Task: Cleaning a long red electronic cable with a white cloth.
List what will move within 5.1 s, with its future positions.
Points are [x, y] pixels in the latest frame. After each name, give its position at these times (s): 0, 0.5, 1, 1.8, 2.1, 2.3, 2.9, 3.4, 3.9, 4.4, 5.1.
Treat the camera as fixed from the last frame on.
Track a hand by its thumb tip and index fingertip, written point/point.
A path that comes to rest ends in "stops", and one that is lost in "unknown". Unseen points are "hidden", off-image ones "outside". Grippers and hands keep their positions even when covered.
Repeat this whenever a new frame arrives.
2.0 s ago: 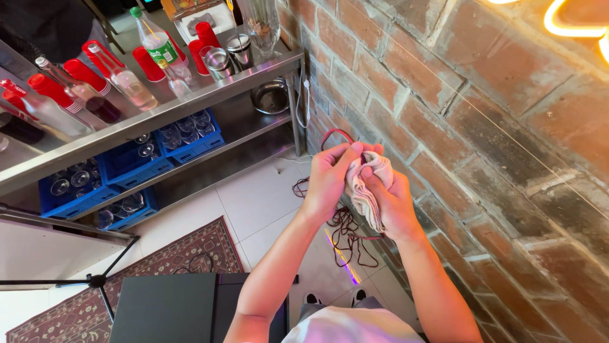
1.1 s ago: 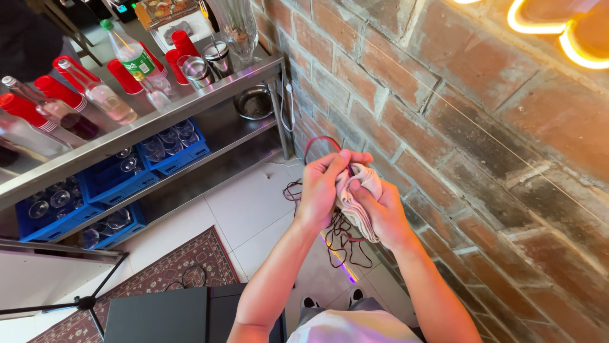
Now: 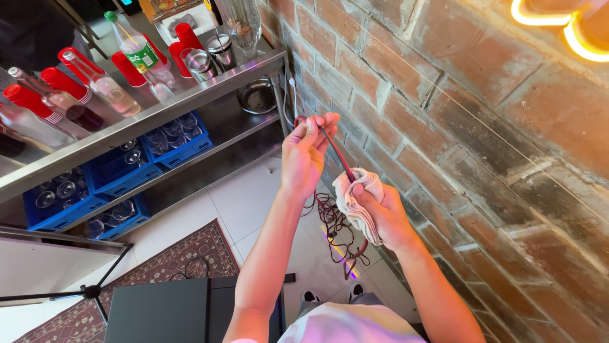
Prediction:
long red and black cable: [340, 156] [346, 165] [350, 160] [343, 162] [347, 165] [342, 163] [335, 150] [342, 157] [343, 158] [339, 147] [337, 138]
white cloth: [358, 200] [358, 197] [360, 192] [358, 198] [359, 193] [356, 195] [356, 189] [355, 192] [355, 191] [360, 186] [359, 187]
left hand: [312, 122]/[322, 126] [335, 146]/[349, 151] [333, 144]/[351, 150] [318, 136]/[335, 138] [339, 154]/[356, 160] [328, 142]/[344, 147] [343, 151]/[359, 158] [325, 132]/[342, 136] [326, 137]/[337, 138] [345, 145]/[365, 153] [342, 148]/[360, 153]
right hand: [356, 186]/[344, 191] [357, 180]/[343, 181] [361, 176]/[347, 177] [355, 183]/[343, 180] [356, 179]/[347, 173] [353, 180]/[341, 180] [354, 175]/[345, 174] [354, 176]/[342, 173] [354, 174]/[341, 173] [358, 172]/[348, 170] [357, 172]/[346, 168]

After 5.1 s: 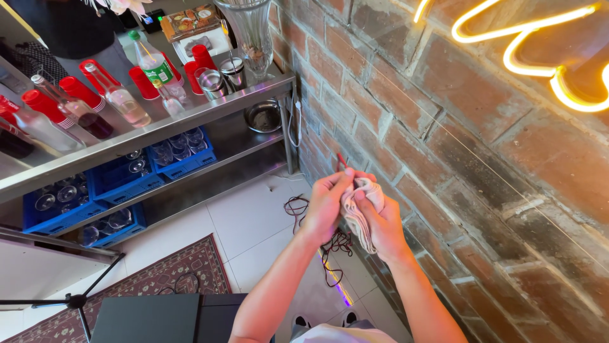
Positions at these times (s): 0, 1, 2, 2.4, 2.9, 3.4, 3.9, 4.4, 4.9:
long red and black cable: [342, 160] [339, 163] [348, 155] [341, 169] [354, 172] [326, 158] [346, 152] [356, 168] [348, 171]
white cloth: [361, 209] [370, 201] [367, 202] [361, 216] [363, 204] [359, 222] [368, 207] [372, 214] [365, 222]
left hand: [346, 170]/[364, 176] [349, 165]/[365, 171] [355, 163]/[367, 173] [317, 131]/[330, 133] [342, 155]/[357, 162] [286, 108]/[300, 109] [355, 163]/[371, 167] [350, 157]/[366, 164] [321, 132]/[341, 135]
right hand: [360, 195]/[349, 189] [372, 183]/[360, 171] [369, 186]/[358, 187] [362, 201]/[346, 202] [367, 188]/[356, 180] [358, 210]/[345, 209] [372, 193]/[361, 194] [380, 192]/[364, 190] [373, 205]/[357, 213]

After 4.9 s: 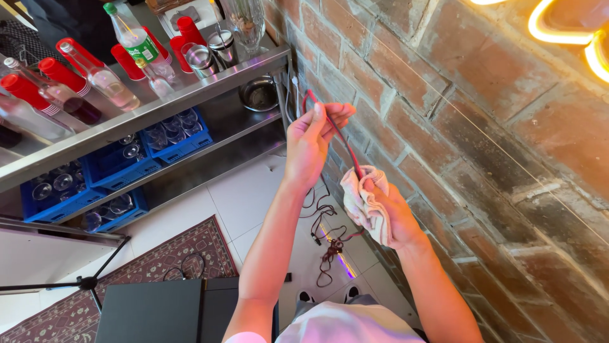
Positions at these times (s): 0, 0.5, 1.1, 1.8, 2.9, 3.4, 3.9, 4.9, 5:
long red and black cable: [347, 148] [378, 196] [363, 202] [368, 177] [341, 129] [348, 141] [354, 134] [345, 121] [342, 121]
white cloth: [366, 200] [391, 145] [376, 149] [380, 138] [360, 182] [361, 180] [372, 179] [373, 173] [372, 173]
left hand: [318, 106]/[340, 108] [375, 193]/[386, 187] [369, 178]/[373, 180] [368, 180]/[372, 181] [318, 91]/[332, 92] [329, 107]/[344, 120] [333, 110]/[352, 117] [356, 129]/[371, 139] [353, 129]/[366, 136]
right hand: [375, 182]/[357, 191] [400, 123]/[384, 119] [382, 135]/[371, 136] [395, 120]/[377, 119] [365, 161]/[356, 169] [364, 158]/[354, 165] [377, 159]/[362, 160] [375, 158]/[364, 154] [373, 154]/[363, 155]

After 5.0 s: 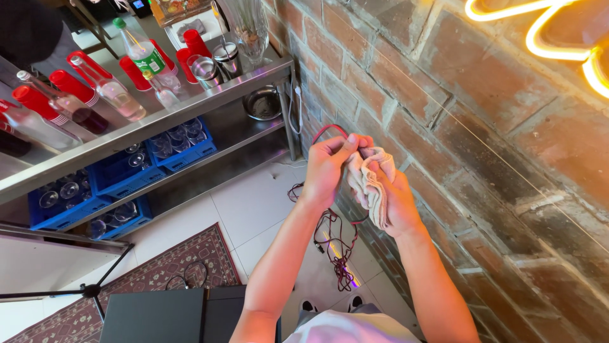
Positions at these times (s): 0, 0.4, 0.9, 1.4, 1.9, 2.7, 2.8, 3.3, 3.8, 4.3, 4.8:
long red and black cable: [341, 131] [343, 145] [341, 137] [337, 148] [338, 125] [348, 152] [351, 152] [358, 137] [344, 145] [347, 155] [364, 146]
white cloth: [370, 182] [361, 191] [376, 178] [361, 196] [374, 180] [366, 196] [370, 196] [371, 180] [366, 197] [367, 196] [384, 185]
left hand: [352, 138]/[365, 145] [322, 109]/[333, 113] [359, 138]/[376, 141] [313, 106]/[329, 110] [356, 133]/[376, 139] [325, 116]/[346, 121] [326, 117]/[347, 122] [354, 138]/[367, 140] [317, 109]/[343, 113] [333, 127]/[339, 133] [328, 118]/[362, 125]
right hand: [372, 163]/[362, 164] [367, 172]/[359, 186] [382, 159]/[367, 160] [364, 180]/[351, 182] [381, 161]/[363, 155] [372, 178]/[362, 188] [376, 176]/[366, 188] [380, 158]/[366, 159] [370, 178]/[355, 177] [374, 176]/[359, 176] [394, 169]/[376, 159]

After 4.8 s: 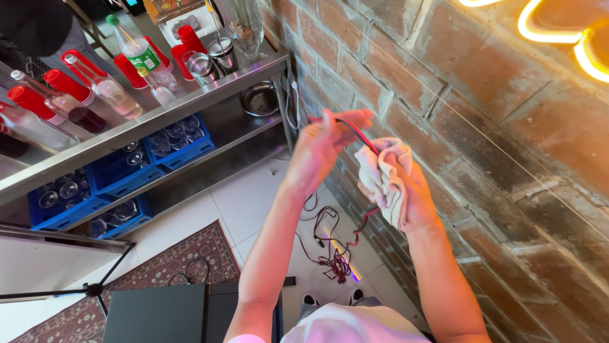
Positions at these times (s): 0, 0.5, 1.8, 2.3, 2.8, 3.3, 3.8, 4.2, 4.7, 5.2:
long red and black cable: [364, 138] [351, 141] [349, 144] [355, 117] [354, 96] [360, 88] [360, 89] [349, 100] [350, 108] [322, 124]
white cloth: [384, 177] [366, 177] [365, 184] [391, 160] [387, 135] [404, 122] [405, 128] [396, 132] [384, 144] [359, 181]
left hand: [328, 111]/[362, 117] [342, 122]/[356, 130] [335, 115]/[350, 120] [334, 134]/[362, 151] [375, 199]/[375, 189] [368, 198]/[373, 187] [364, 176]/[353, 178] [385, 197]/[368, 192] [325, 122]/[346, 112] [284, 86]/[295, 85]
right hand: [394, 161]/[376, 151] [369, 160]/[357, 154] [367, 165]/[352, 155] [399, 148]/[383, 131] [396, 115]/[381, 106] [412, 102]/[404, 94] [421, 110]/[406, 102] [412, 118]/[393, 101] [391, 122]/[375, 118] [361, 166]/[346, 167]

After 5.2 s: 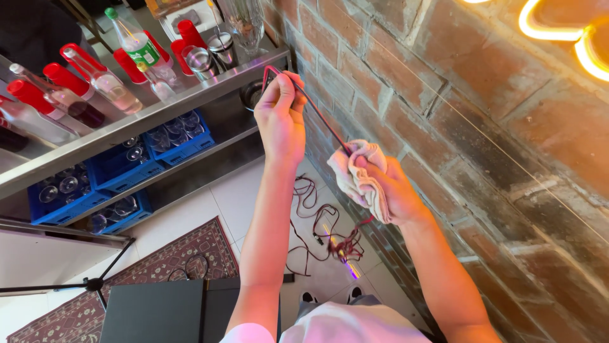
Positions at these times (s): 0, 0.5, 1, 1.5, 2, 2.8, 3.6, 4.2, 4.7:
long red and black cable: [324, 119] [348, 121] [345, 130] [355, 138] [345, 135] [339, 138] [340, 136] [346, 143] [341, 139]
white cloth: [360, 176] [375, 157] [361, 171] [370, 172] [362, 176] [358, 180] [359, 175] [362, 175] [359, 183]
left hand: [285, 80]/[297, 79] [338, 130]/[357, 133] [327, 102]/[344, 112] [334, 115]/[360, 115] [325, 108]/[344, 119] [322, 111]/[335, 116] [316, 110]/[330, 117] [338, 128]/[351, 134] [308, 105]/[331, 108]
right hand: [362, 161]/[346, 162] [383, 137]/[365, 129] [364, 151]/[350, 146] [378, 153]/[357, 147] [360, 159]/[346, 153] [361, 162]/[347, 161] [361, 158]/[344, 156] [362, 157]/[347, 164] [360, 168]/[344, 161]

